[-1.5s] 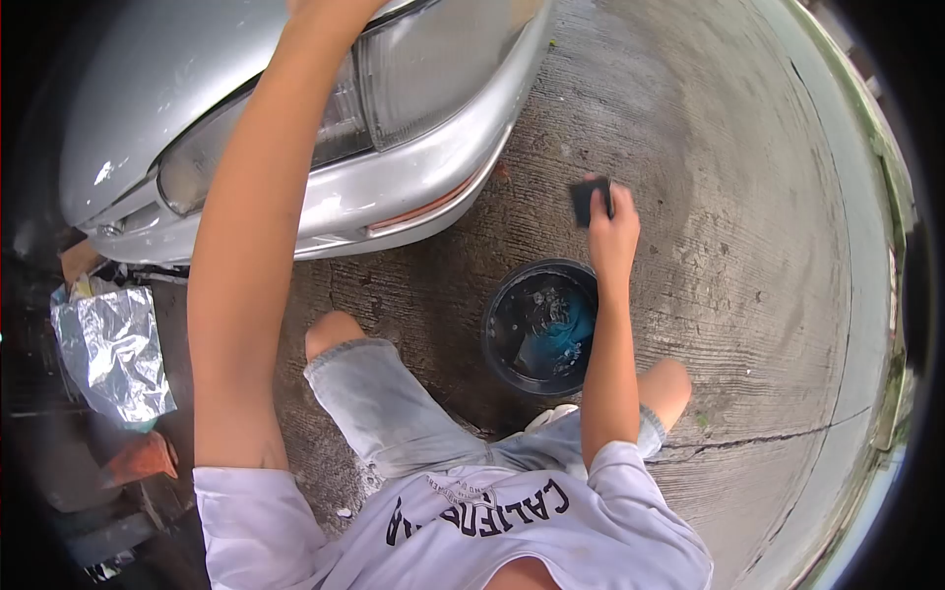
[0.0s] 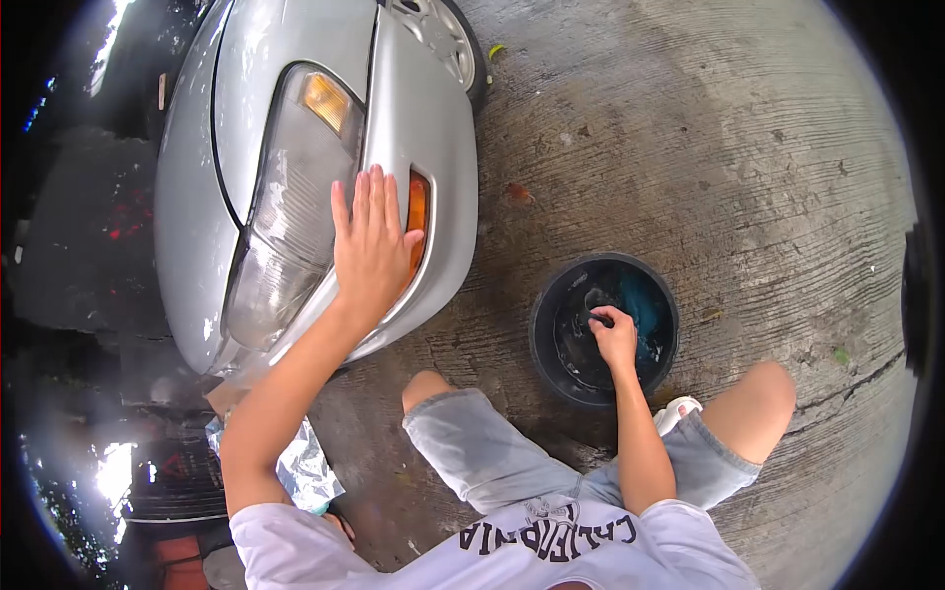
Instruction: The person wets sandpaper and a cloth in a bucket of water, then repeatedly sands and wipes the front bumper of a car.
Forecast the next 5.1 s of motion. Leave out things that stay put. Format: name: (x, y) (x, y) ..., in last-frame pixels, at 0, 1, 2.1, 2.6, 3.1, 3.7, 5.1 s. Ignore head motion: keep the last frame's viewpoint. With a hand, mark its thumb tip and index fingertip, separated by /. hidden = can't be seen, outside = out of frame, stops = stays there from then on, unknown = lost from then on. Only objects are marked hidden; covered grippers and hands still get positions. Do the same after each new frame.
dark gray sandpaper: (600, 320) (398, 144) (395, 142) (393, 220) (395, 175) (404, 171) (381, 271)
left hand: (415, 226)/(387, 172) (365, 319)/(357, 281) (366, 317)/(357, 284) (366, 315)/(357, 282) (364, 316)/(354, 282) (368, 312)/(358, 275) (364, 326)/(353, 295)
right hand: (590, 327)/(597, 309) (388, 194)/(397, 143) (387, 197)/(397, 149) (389, 268)/(387, 212) (389, 230)/(389, 174) (388, 184)/(403, 142) (373, 293)/(381, 234)

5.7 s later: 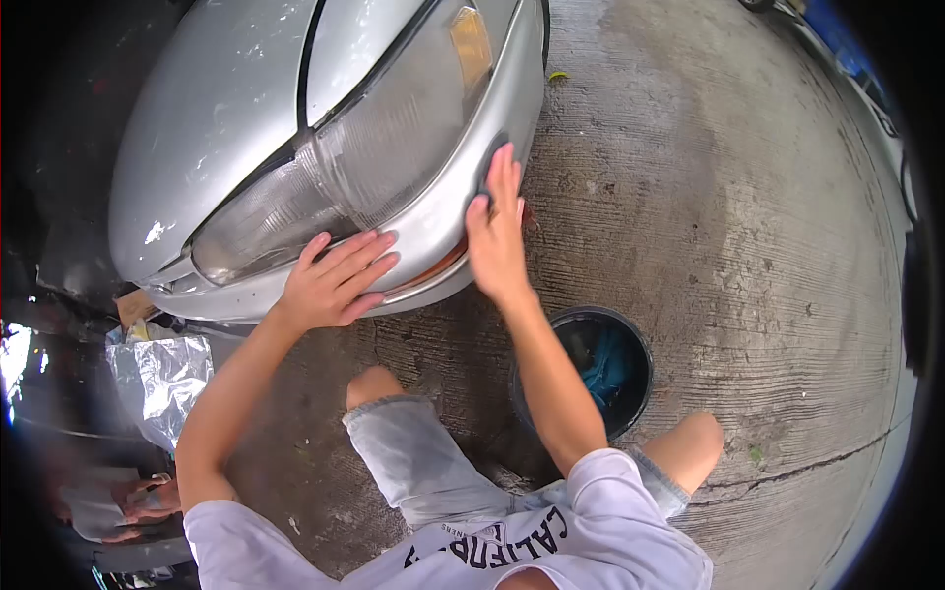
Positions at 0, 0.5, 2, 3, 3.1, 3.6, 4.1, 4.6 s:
dark gray sandpaper: (492, 171) (469, 212) (471, 203) (590, 340) (582, 346) (603, 336) (596, 312) (649, 305)
blue cloth: (604, 366) (604, 366) (604, 366) (604, 366) (604, 366) (590, 380) (582, 358) (515, 231)
left hand: (377, 295)/(390, 255) (378, 291)/(390, 251) (379, 291)/(391, 253) (476, 289)/(484, 252) (511, 367)/(510, 342) (594, 379)/(592, 380) (558, 344)/(574, 343) (517, 225)/(507, 198)
right hand: (468, 199)/(497, 155) (442, 254)/(473, 197) (443, 249)/(472, 189) (584, 347)/(595, 329) (581, 348)/(596, 331) (602, 342)/(608, 338) (618, 317)/(586, 325) (658, 307)/(655, 304)

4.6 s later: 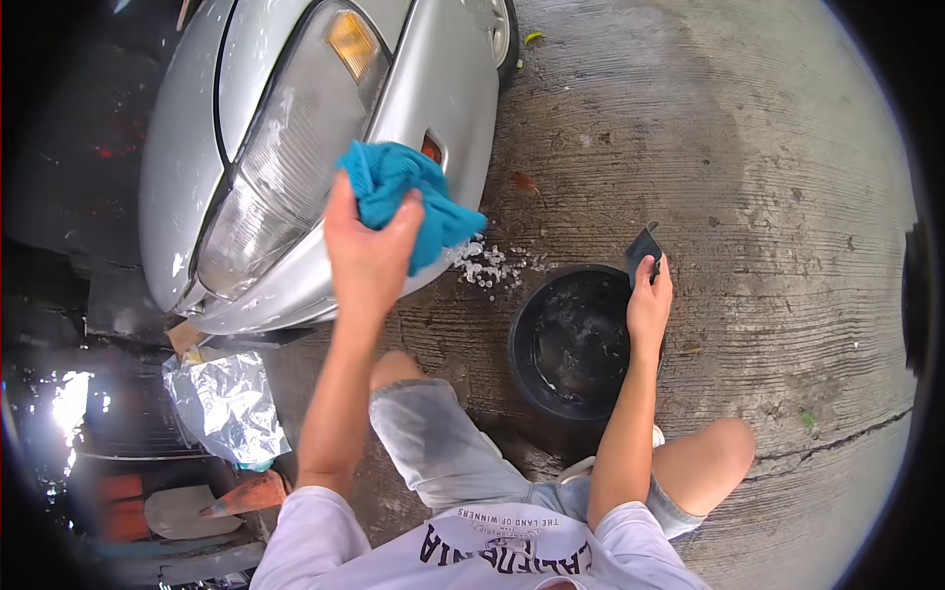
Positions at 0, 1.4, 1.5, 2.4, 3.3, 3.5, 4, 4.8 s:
blue cloth: (408, 199) (567, 328) (564, 334) (415, 385) stops
black plastic bucket: (582, 342) (582, 342) (582, 342) (506, 381) (468, 393) stops
left hand: (410, 193)/(393, 170) (556, 368)/(561, 337) (559, 370)/(566, 335) (452, 376)/(457, 375) (158, 190)/(157, 160) (171, 179)/(163, 152) (169, 171)/(162, 149) (168, 190)/(160, 154)
right hand: (651, 254)/(653, 252) (581, 316)/(584, 305) (598, 307)/(602, 297) (520, 393)/(533, 382) (464, 359)/(467, 339) (471, 386)/(474, 373) (477, 380)/(483, 377) (473, 384)/(484, 376)

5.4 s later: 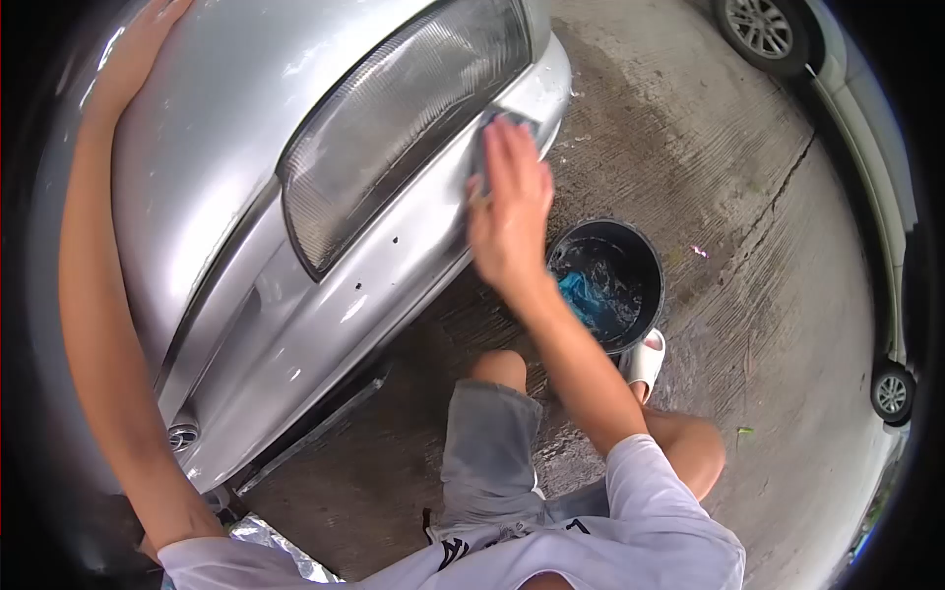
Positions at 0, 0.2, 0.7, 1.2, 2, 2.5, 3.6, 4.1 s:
dark gray sandpaper: (502, 140) (464, 172) (551, 96) (458, 180) hidden hidden (524, 135) (543, 116)
left hand: (162, 18)/outside (162, 18)/outside (170, 7)/outside (177, 6)/outside unknown
right hand: (478, 179)/(496, 131) (461, 231)/(454, 171) (531, 119)/(540, 78) (419, 238)/(439, 169) unknown

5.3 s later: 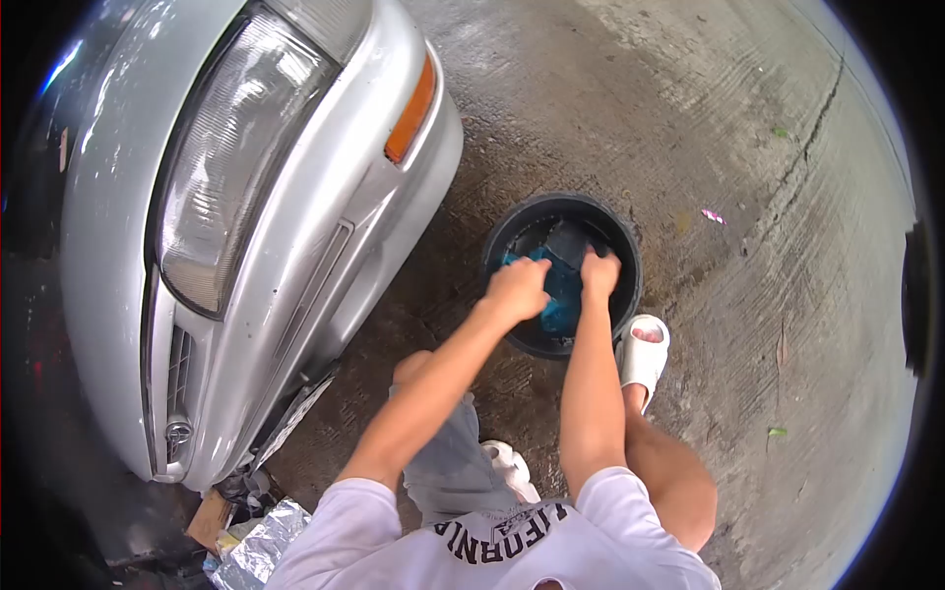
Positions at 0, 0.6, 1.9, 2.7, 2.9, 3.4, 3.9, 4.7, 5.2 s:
dark gray sandpaper: (569, 243) hidden (546, 252) (484, 93) (362, 100) (363, 99) (387, 8) (345, 166) (381, 108)
blue cloth: (549, 292) (551, 269) (422, 48) (562, 292) stops
left hand: (546, 297)/(545, 262) (520, 233)/(540, 239) (406, 49)/(416, 22) (409, 234)/(411, 195) (302, 263)/(299, 203) (305, 293)/(290, 232) (306, 289)/(295, 239) (294, 283)/(292, 239) (141, 79)/(130, 46)
right hand: (585, 243)/(599, 243) (578, 259)/(572, 253) (532, 243)/(541, 243) (495, 94)/(491, 87) (343, 161)/(347, 102) (334, 134)/(355, 80) (360, 48)/(388, 17) (327, 212)/(342, 145) (347, 150)/(384, 98)

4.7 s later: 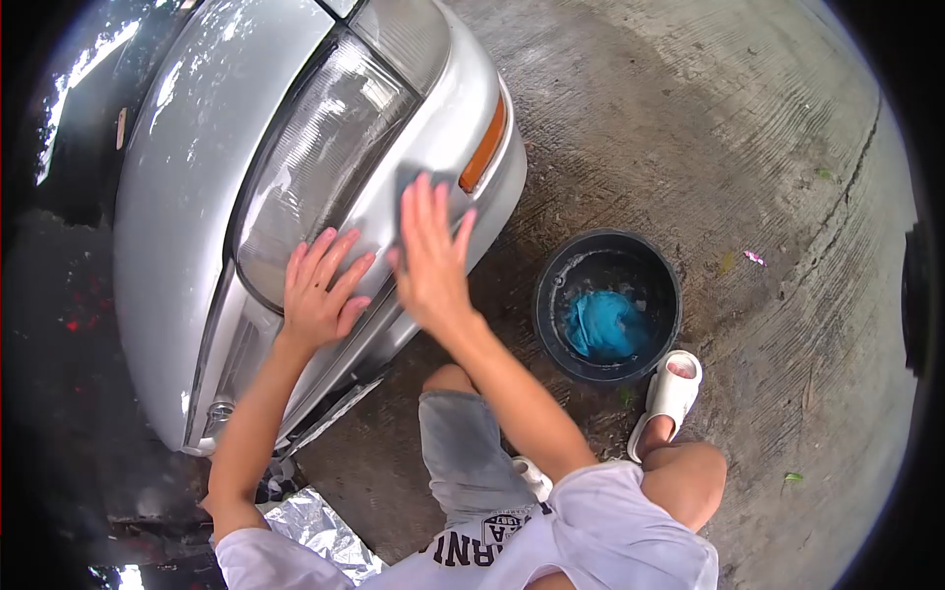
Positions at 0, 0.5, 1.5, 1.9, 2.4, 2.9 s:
dark gray sandpaper: (422, 192) (458, 142) (473, 117) (486, 111) (422, 210) (420, 232)
left hand: (366, 292)/(368, 252) (228, 87)/(214, 52) (225, 81)/(211, 58) (228, 83)/(215, 64) (222, 82)/(213, 61) (230, 81)/(215, 65)
right hand: (402, 231)/(421, 173) (426, 179)/(461, 132) (447, 152)/(478, 109) (442, 161)/(480, 119) (380, 251)/(413, 199) (389, 258)/(430, 209)

